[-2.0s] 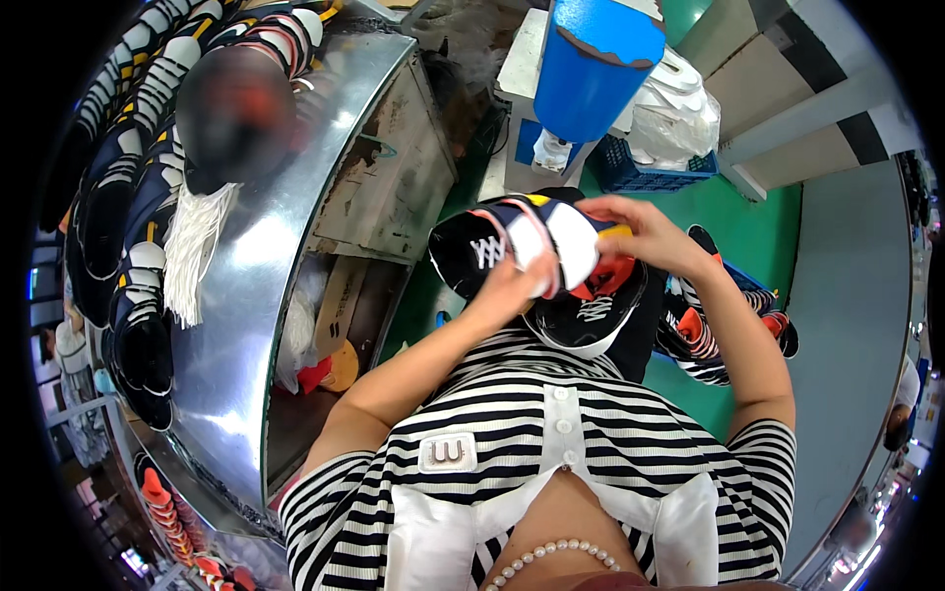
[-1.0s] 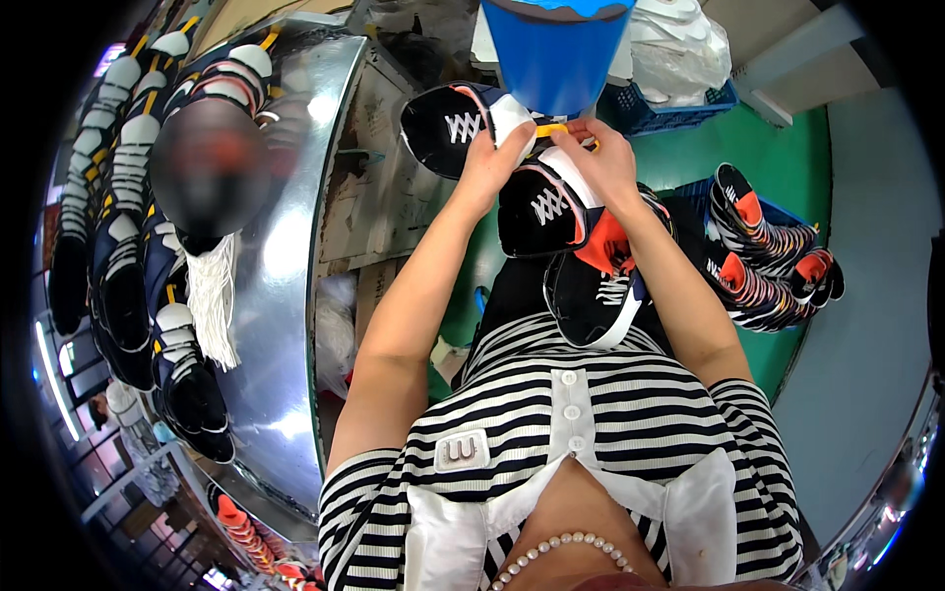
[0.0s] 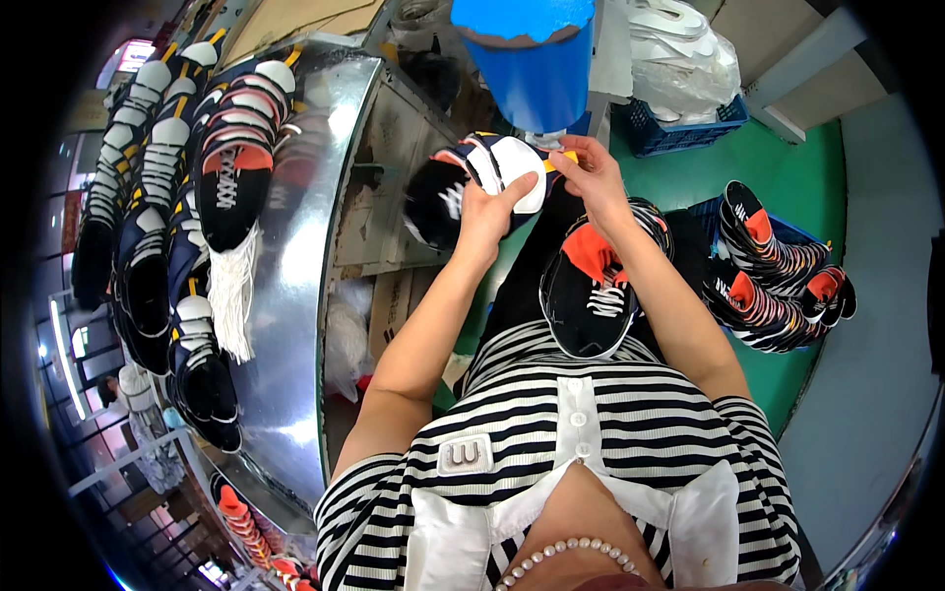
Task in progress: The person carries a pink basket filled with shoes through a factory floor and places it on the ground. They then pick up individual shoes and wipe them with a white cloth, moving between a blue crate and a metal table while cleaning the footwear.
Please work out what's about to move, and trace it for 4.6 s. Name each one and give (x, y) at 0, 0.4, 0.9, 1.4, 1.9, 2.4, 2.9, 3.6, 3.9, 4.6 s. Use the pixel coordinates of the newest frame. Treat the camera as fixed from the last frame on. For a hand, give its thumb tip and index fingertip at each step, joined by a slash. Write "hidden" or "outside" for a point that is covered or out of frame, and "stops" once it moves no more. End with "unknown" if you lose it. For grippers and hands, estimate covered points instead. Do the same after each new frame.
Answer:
black and navy shoe upper: (447, 197) (465, 165) (474, 173) (248, 286) (231, 230) stops
black and navy shoe upper: (505, 174) (512, 170) (528, 159) (283, 241) (238, 179) stops
black and navy shoe upper: (591, 288) (591, 288) (591, 288) (590, 273) (591, 270) (510, 329) (409, 244) (480, 143) (478, 148) (454, 163)
nested black and navy shoe uppers: hidden hidden hidden hidden hidden (573, 199) (522, 215) (535, 205) (535, 220) (549, 219)
left hand: (532, 178)/(524, 162) (521, 145)/(525, 142) (528, 131)/(531, 127) (317, 235)/(308, 218) (267, 162)/(247, 162) (560, 183)/(582, 205) (449, 203)/(465, 200) (522, 135)/(534, 137) (484, 112)/(499, 112) (516, 164)/(508, 153)
right hand: (558, 154)/(559, 153) (566, 142)/(570, 144) (565, 106)/(570, 117) (633, 244)/(648, 209) (629, 245)/(644, 220) (593, 197)/(626, 156) (572, 167)/(571, 164) (568, 144)/(560, 155) (595, 126)/(589, 145) (545, 175)/(566, 162)

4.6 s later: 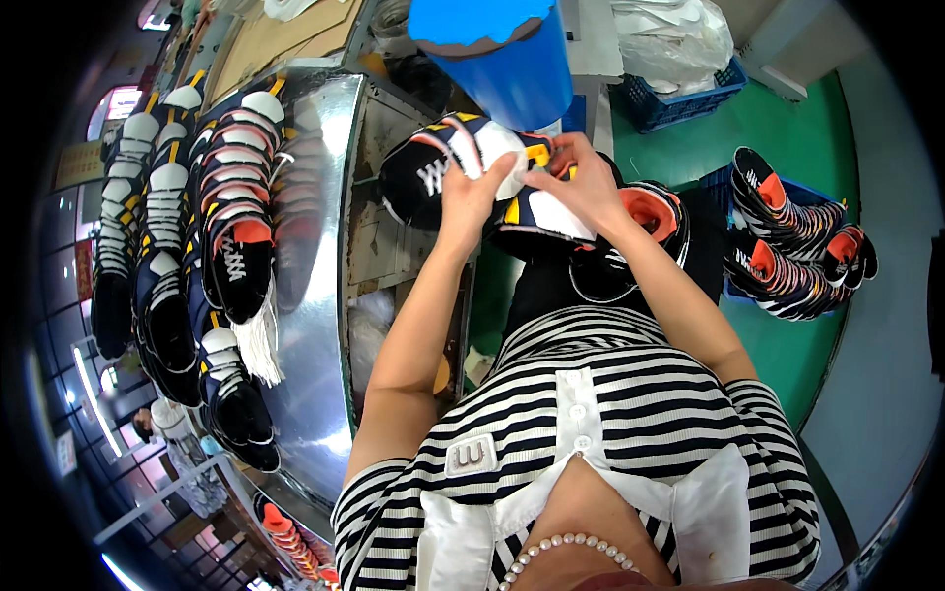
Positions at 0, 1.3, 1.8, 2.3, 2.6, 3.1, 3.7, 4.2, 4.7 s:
black and navy shoe upper: (439, 174) (419, 234) (450, 198) (294, 396) (241, 316) stops
nested black and navy shoe uppers: (546, 214) (487, 179) (504, 165) (304, 319) (224, 258) (227, 251) stops
black and navy shoe upper: (628, 248) (628, 248) (628, 248) (622, 233) (646, 217) (623, 231) (477, 252) (440, 191) (487, 148)
black and navy shoe upper: hidden hidden hidden hidden hidden hidden (554, 219) (535, 222) (544, 188)
left hand: (509, 161)/(500, 150) (522, 184)/(491, 167) (501, 141)/(502, 136) (322, 306)/(307, 302) (233, 246)/(226, 255) (256, 261)/(234, 275) (560, 175)/(573, 171) (490, 171)/(497, 168) (504, 130)/(515, 127)
right hand: (540, 167)/(561, 151) (550, 149)/(553, 149) (555, 117)/(557, 122) (627, 200)/(635, 168) (661, 210)/(666, 186) (656, 206)/(662, 184) (594, 188)/(610, 146) (539, 178)/(550, 162) (553, 130)/(553, 137)

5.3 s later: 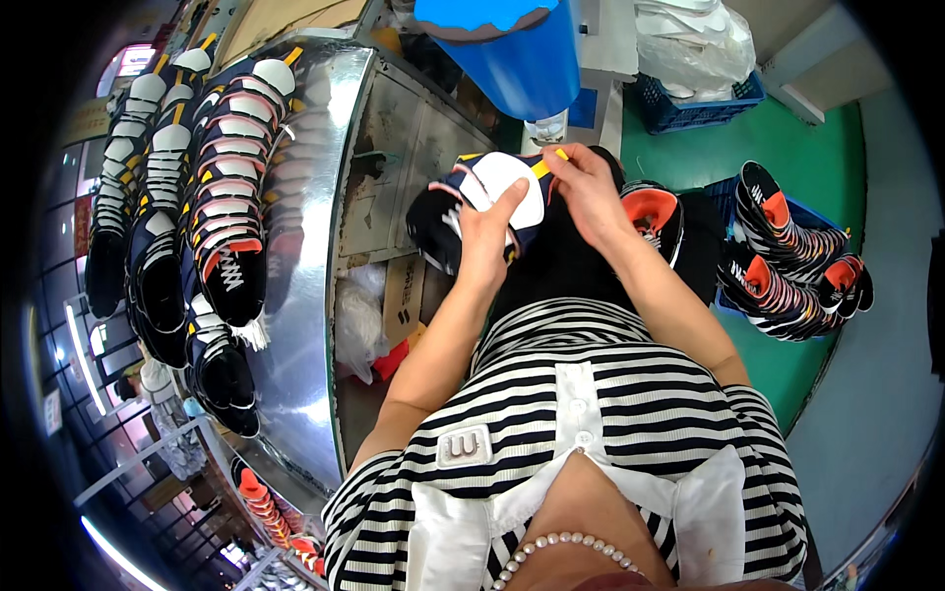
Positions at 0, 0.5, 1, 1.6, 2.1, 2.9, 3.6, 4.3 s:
black and navy shoe upper: (446, 222) (467, 143) (327, 261) (240, 299) stops
black and navy shoe upper: (505, 192) (511, 152) (369, 250) (230, 254) stops
black and navy shoe upper: (650, 225) (650, 225) (652, 239) (654, 253) (625, 258) (466, 191) (477, 127) (459, 230)
black and navy shoe upper: hidden hidden hidden hidden (635, 182) (582, 188) (550, 197) (516, 203)
left hand: (527, 188)/(516, 172) (510, 122)/(516, 117) (378, 250)/(374, 220) (245, 248)/(243, 247) (563, 216)/(593, 225) (503, 173)/(516, 170) (517, 129)/(520, 121) (497, 199)/(500, 192)
right hand: (550, 154)/(546, 151) (573, 105)/(568, 116) (650, 222)/(635, 189) (676, 210)/(665, 180) (661, 196)/(657, 175) (635, 147)/(620, 147) (553, 131)/(560, 131) (559, 153)/(550, 153)

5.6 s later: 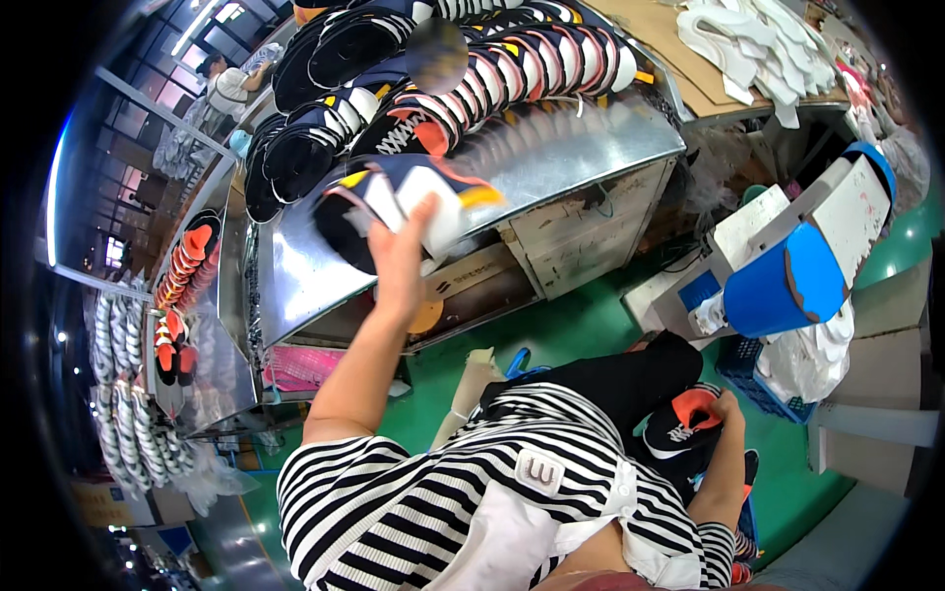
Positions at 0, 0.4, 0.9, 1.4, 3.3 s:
black and navy shoe upper: (359, 219) (348, 169) (370, 181) stops
black and navy shoe upper: (421, 202) (385, 128) (407, 138) stops
black and navy shoe upper: (684, 421) (704, 411) (659, 371) (652, 294) (676, 302)
black and navy shoe upper: hidden (753, 405) (717, 387) (678, 405) (701, 301)
left hand: (431, 197)/(421, 187) (400, 126)/(385, 113) (721, 369)/(722, 385) (692, 324)/(690, 324) (705, 277)/(704, 277)
right hand: (703, 405)/(721, 388) (748, 416)/(771, 410) (716, 400)/(765, 411) (703, 355)/(720, 347) (742, 336)/(733, 334)

